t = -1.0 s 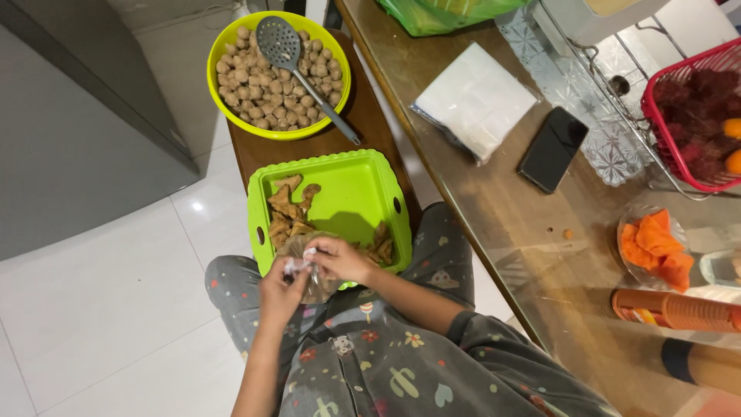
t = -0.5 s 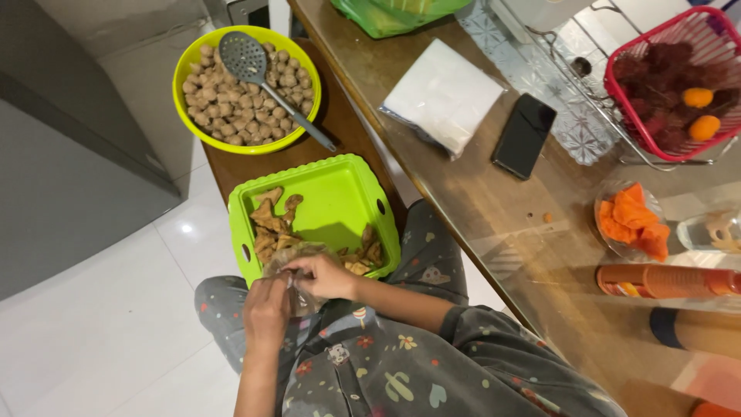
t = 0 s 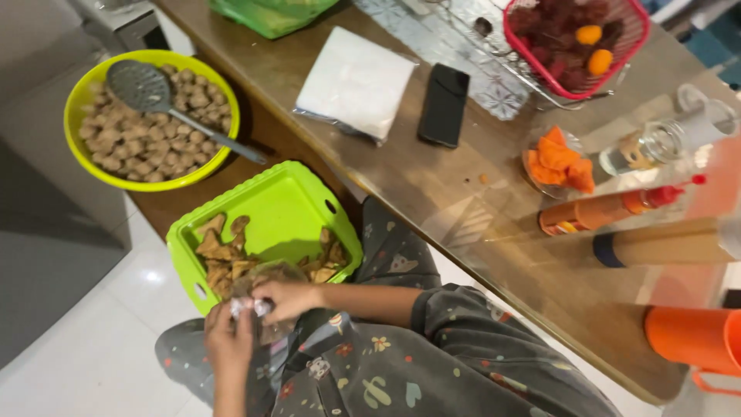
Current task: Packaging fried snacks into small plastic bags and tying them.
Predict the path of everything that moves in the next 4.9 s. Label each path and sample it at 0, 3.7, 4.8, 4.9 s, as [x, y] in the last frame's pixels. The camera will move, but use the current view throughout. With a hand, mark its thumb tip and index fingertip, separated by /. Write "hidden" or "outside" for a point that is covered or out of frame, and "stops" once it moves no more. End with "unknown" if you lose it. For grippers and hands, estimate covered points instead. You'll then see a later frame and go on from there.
crumpled white tissue: hidden hidden [448, 210] [465, 201]
left hand: [244, 307]/[241, 300] [244, 302]/[222, 282] [243, 305]/[224, 288] [244, 306]/[226, 288]

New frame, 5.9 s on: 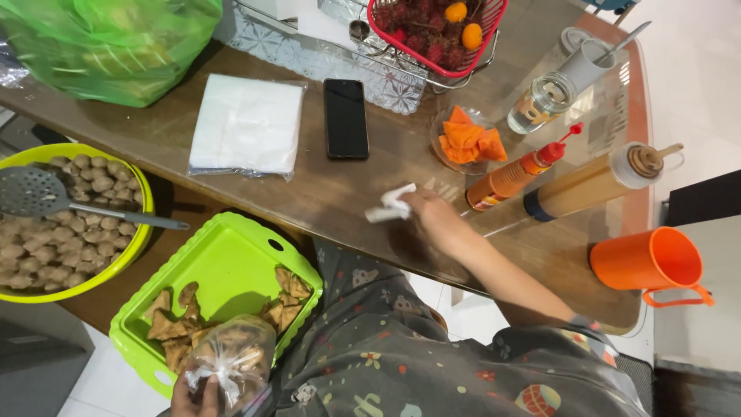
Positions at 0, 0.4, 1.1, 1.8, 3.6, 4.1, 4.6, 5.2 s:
clear plastic bag of fried snacks: [233, 361] [233, 360] [237, 356] [239, 353] hidden hidden [236, 349] [478, 115]
crumpled white tissue: [391, 204] [403, 270] [397, 170] [467, 143] [496, 182] [512, 147] [518, 200] [531, 209]
glass bowl of orange fruit pieces: [467, 139] [467, 139] [467, 139] [484, 118] [502, 83] stops
red-capped chili sauce bottle: [513, 176] [513, 176] [513, 176] [513, 176] [547, 143] [573, 114] [565, 120] [565, 120]
left hand: [213, 376]/[195, 362] [216, 374]/[197, 360] [238, 372]/[207, 357] [243, 366]/[216, 349] unknown
right hand: [407, 212]/[394, 210] [416, 263]/[421, 266] [404, 166]/[401, 160] [463, 148]/[460, 143] [511, 163]/[538, 163] [532, 133]/[564, 136] [539, 174]/[535, 163] [549, 187]/[527, 179]

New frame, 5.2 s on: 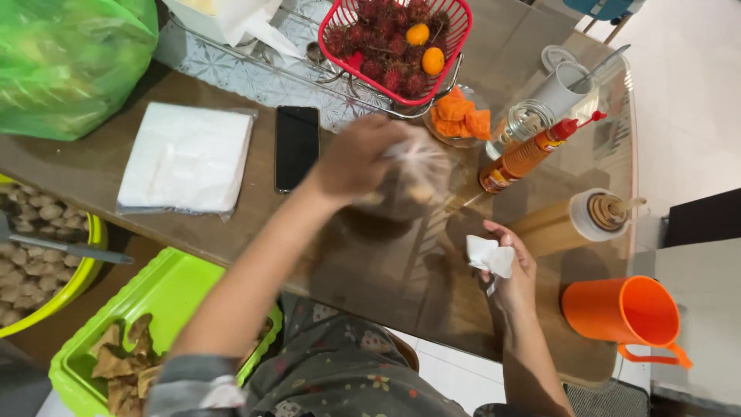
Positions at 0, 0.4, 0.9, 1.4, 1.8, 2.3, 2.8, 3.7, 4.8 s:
clear plastic bag of fried snacks: [405, 174] [430, 154] [409, 157] stops
crumpled white tissue: [489, 257] [480, 246] [458, 227] [441, 214] [389, 175] hidden hidden hidden [344, 132]
flat pack of white plastic bags: [188, 159] [188, 159] [195, 156] [204, 162] [206, 175] [208, 177] [208, 177] [208, 177] [203, 169]
white tissue sheet: [262, 30] [262, 30] [262, 30] [262, 30] [262, 30] [262, 30] [260, 29] outside hidden
left hand: [393, 156]/[407, 142] [426, 183]/[420, 118] [189, 205]/[200, 161] [198, 203]/[202, 205] [206, 227]/[213, 219] [178, 275]/[184, 262] [159, 297]/[164, 277] [116, 293]/[126, 276] [191, 216]/[183, 197]
right hand: [506, 235]/[486, 223] [497, 238]/[484, 218] [477, 234]/[476, 213] [457, 220]/[463, 207] [411, 166]/[403, 159] [358, 121]/[357, 120] [305, 40]/[287, 23] outside [216, 200]/[215, 200]

